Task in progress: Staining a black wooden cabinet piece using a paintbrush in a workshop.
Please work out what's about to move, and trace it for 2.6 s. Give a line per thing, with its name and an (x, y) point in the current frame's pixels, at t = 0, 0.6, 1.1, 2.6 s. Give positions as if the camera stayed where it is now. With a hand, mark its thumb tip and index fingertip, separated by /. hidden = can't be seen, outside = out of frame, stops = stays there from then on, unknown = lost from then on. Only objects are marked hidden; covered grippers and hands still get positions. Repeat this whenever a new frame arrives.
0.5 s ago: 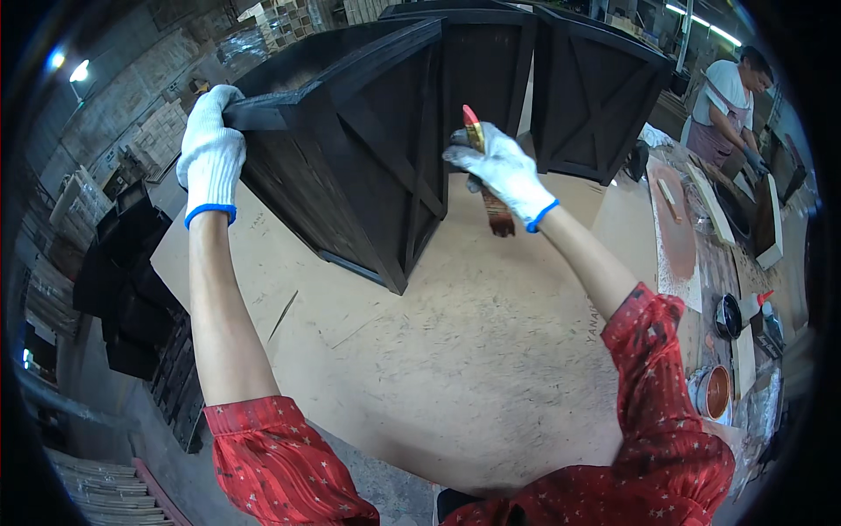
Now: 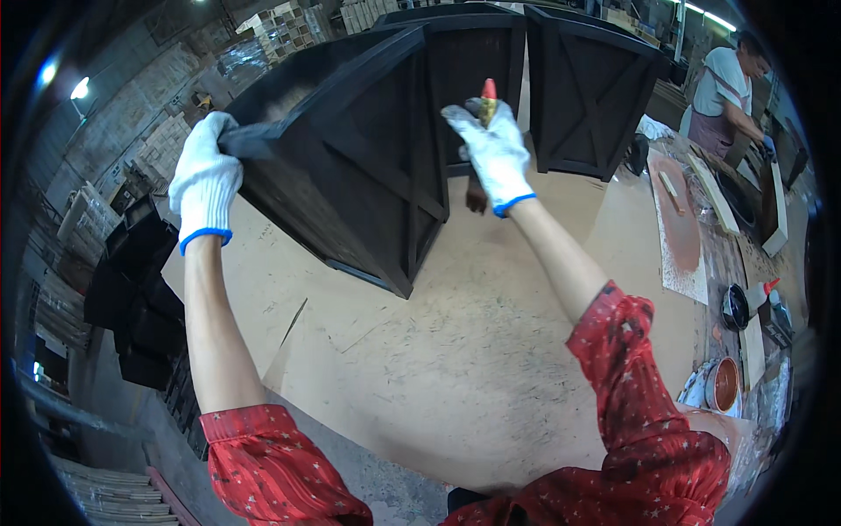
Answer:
black tapered wooden planter box: (352, 158) (315, 144) (321, 135) (303, 190)
paintbrush with red-tipped handle: (482, 147) (594, 205) (590, 223) (564, 393)
left hand: (219, 153)/(229, 123) (234, 122)/(226, 98) (250, 126)/(239, 88) (362, 453)/(326, 423)
right hand: (450, 115)/(476, 113) (570, 180)/(574, 175) (572, 200)/(569, 192) (531, 409)/(501, 404)

